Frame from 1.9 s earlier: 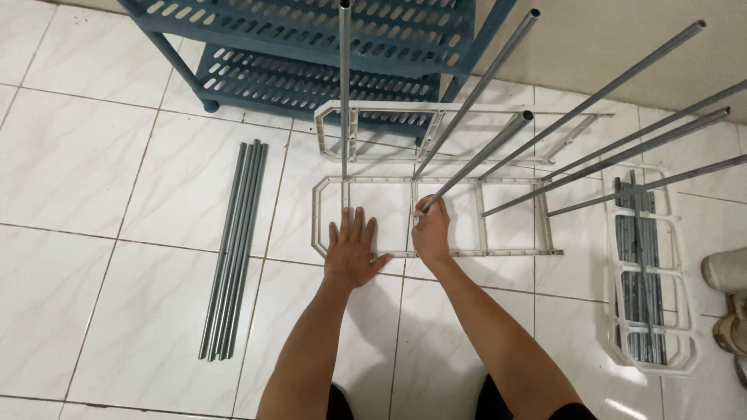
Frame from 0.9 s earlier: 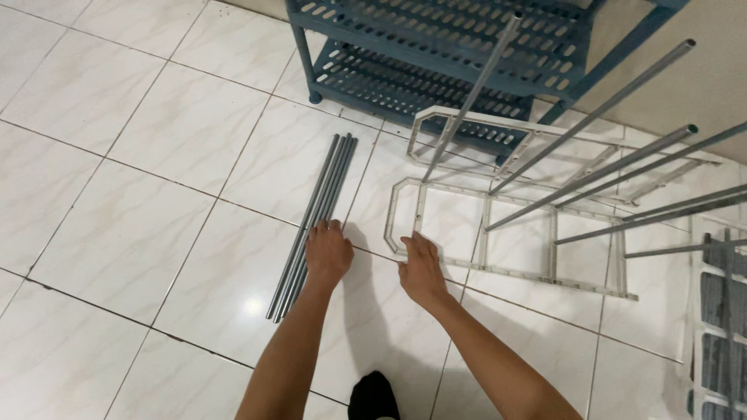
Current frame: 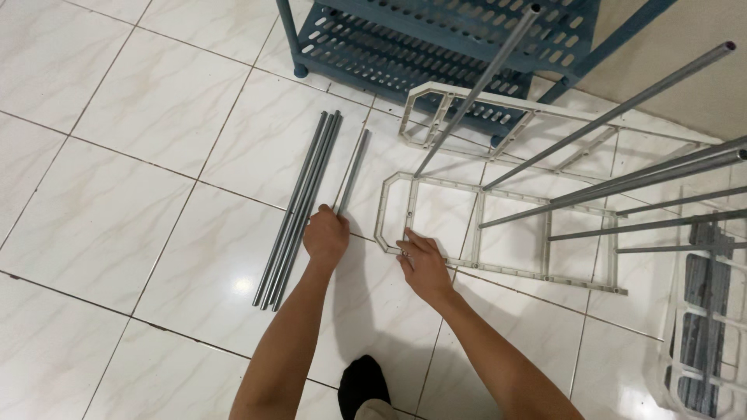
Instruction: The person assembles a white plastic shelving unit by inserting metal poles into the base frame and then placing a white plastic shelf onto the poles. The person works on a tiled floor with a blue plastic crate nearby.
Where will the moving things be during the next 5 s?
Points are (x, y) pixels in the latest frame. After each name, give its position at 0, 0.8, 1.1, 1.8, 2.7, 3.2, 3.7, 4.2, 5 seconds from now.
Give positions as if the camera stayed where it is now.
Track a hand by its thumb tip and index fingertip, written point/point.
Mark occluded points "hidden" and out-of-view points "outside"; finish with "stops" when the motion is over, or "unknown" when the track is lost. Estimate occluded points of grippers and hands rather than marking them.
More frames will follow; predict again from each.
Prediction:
gray metal pole: (349, 177) (368, 127) (386, 117) (392, 143) (454, 162) (445, 167) (452, 152) (442, 159) (465, 153)
left hand: (341, 217)/(329, 220) (401, 166)/(392, 165) (428, 205)/(424, 198) (413, 204)/(412, 199) (425, 205)/(422, 203) (424, 203)/(415, 200) (420, 199)/(430, 191) (421, 196)/(420, 191) (417, 203)/(425, 197)
right hand: (401, 258)/(398, 245) (427, 235)/(435, 217) (425, 230)/(427, 221) (398, 254)/(419, 218) (397, 252)/(411, 218) (400, 251)/(409, 221) (407, 247)/(409, 211) stops

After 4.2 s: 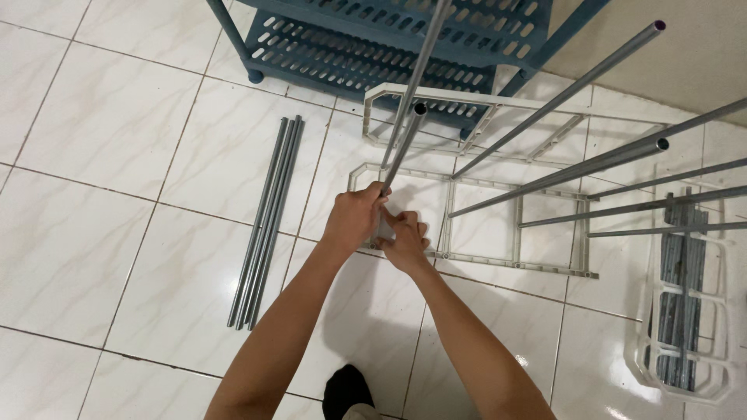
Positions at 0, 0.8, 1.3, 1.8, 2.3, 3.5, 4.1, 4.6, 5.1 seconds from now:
gray metal pole: (399, 157) (422, 149) (414, 154) (412, 143) (423, 129) stops
gray metal pole: hidden hidden hidden hidden hidden (308, 169) (336, 170) (376, 176) (418, 182)
left hand: (384, 196)/(383, 191) (383, 204)/(390, 196) (388, 198)/(388, 193) (378, 206)/(372, 187) (282, 263)/(273, 251) (353, 226)/(346, 217) (367, 226)/(363, 217) (385, 230)/(381, 221) (395, 226)/(394, 221)
right hand: (376, 246)/(382, 210) (378, 245)/(382, 210) (381, 245)/(386, 210) (381, 246)/(383, 212) (336, 270)/(324, 253) (382, 258)/(383, 243) (392, 243)/(386, 237) stops

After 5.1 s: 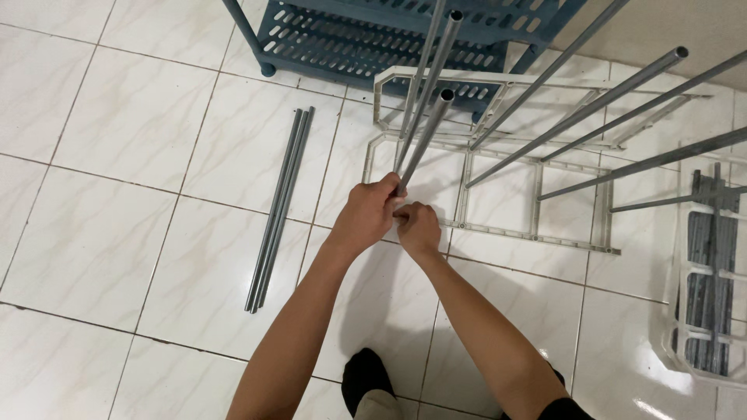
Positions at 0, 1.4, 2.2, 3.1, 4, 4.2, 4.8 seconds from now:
gray metal pole: (420, 152) (411, 175) (416, 167) (418, 174) stops
gray metal pole: hidden hidden hidden hidden (284, 211) (286, 218) (330, 182)
left hand: (398, 198)/(397, 193) (396, 210)/(390, 205) (395, 210)/(396, 209) (386, 216)/(377, 198) (285, 237)/(280, 232) (287, 237)/(281, 238) (325, 210)/(333, 208)
right hand: (401, 217)/(394, 216) (399, 220)/(396, 212) (411, 221)/(393, 213) (398, 233)/(394, 220) (355, 245)/(345, 232) (355, 247)/(347, 233) (337, 238)/(338, 233)

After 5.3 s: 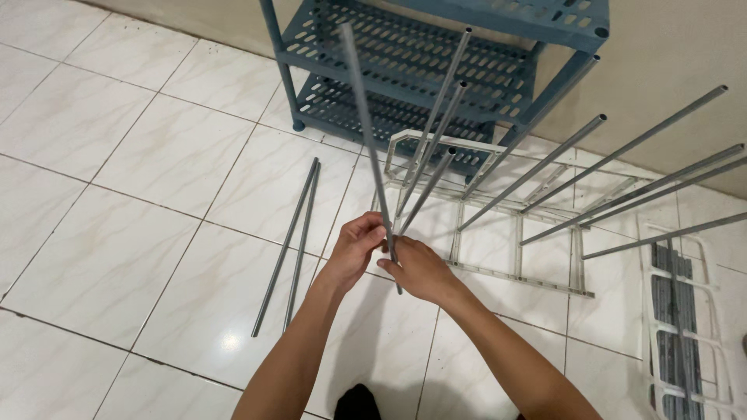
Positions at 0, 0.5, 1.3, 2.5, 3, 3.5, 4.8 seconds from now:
gray metal pole: (373, 161) (501, 179) (637, 232) (574, 225) (573, 220) (560, 219) (560, 219)
gray metal pole: (301, 250) (301, 250) (301, 250) (301, 250) (301, 250) (301, 250) (395, 219)
left hand: (385, 230)/(388, 227) (440, 236)/(442, 229) (450, 266)/(455, 256) (446, 258)/(453, 255) (435, 267)/(449, 257) (380, 270)/(385, 257) (415, 251)/(414, 244)
right hand: (379, 260)/(383, 249) (455, 264)/(451, 263) (493, 258)/(490, 253) (482, 262)/(477, 259) (480, 259)/(481, 254) (397, 274)/(405, 264) (420, 276)/(421, 276)

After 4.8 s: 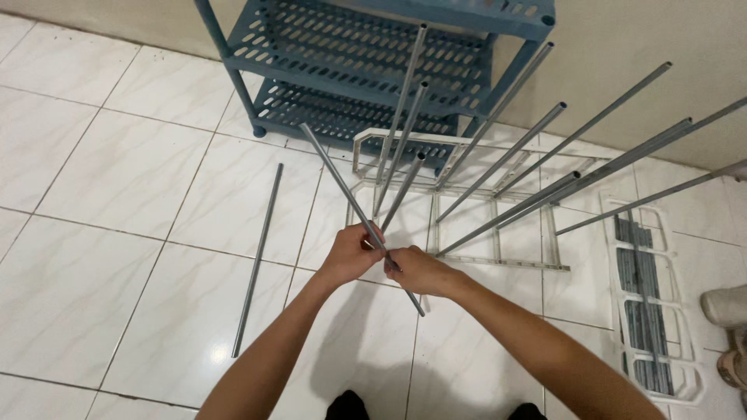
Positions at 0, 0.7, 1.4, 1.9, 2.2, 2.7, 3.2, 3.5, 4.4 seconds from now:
gray metal pole: (363, 219) (480, 254) (608, 208) (618, 200) (618, 207) (612, 211) (597, 215) (603, 216) (603, 220)
left hand: (383, 250)/(382, 243) (478, 282)/(476, 282) (469, 282)/(482, 255) (475, 287)/(481, 253) stops
right hand: (392, 273)/(393, 273) (477, 284)/(470, 285) (541, 244)/(536, 245) (544, 240)/(540, 242) (545, 241)/(541, 242) (546, 244)/(539, 244) (541, 244)/(537, 245) stops

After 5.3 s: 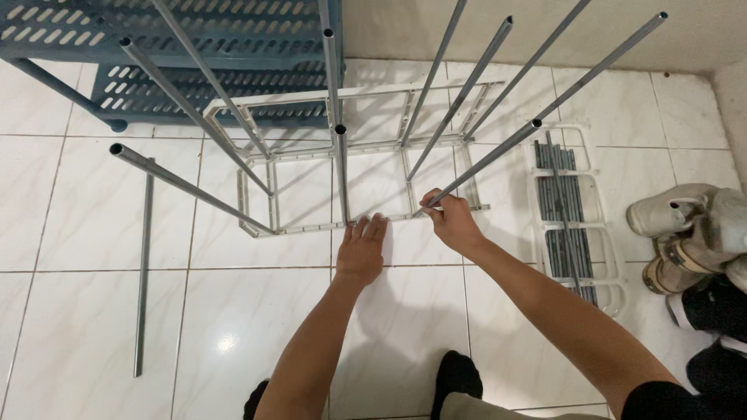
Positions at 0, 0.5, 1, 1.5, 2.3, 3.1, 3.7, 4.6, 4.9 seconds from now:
gray metal pole: (475, 169) (463, 167) (461, 161) (451, 180) stops
gray metal pole: (145, 266) (145, 266) (145, 266) (145, 266) (138, 279) (148, 244) (389, 188) (593, 171) (586, 176)
left hand: (373, 253)/(381, 220) (371, 250)/(376, 217) (369, 248)/(377, 216) (339, 274)/(342, 256) (154, 316)/(124, 299) (218, 276)/(207, 279) (374, 272)/(365, 263) (442, 260)/(451, 233) (440, 255)/(446, 227)
right hand: (426, 207)/(424, 203) (423, 204)/(420, 202) (417, 208)/(422, 195) (351, 269)/(350, 258) (227, 295)/(214, 270) (236, 291)/(242, 287) (380, 272)/(373, 274) (508, 212)/(505, 210) (509, 210)/(506, 207)

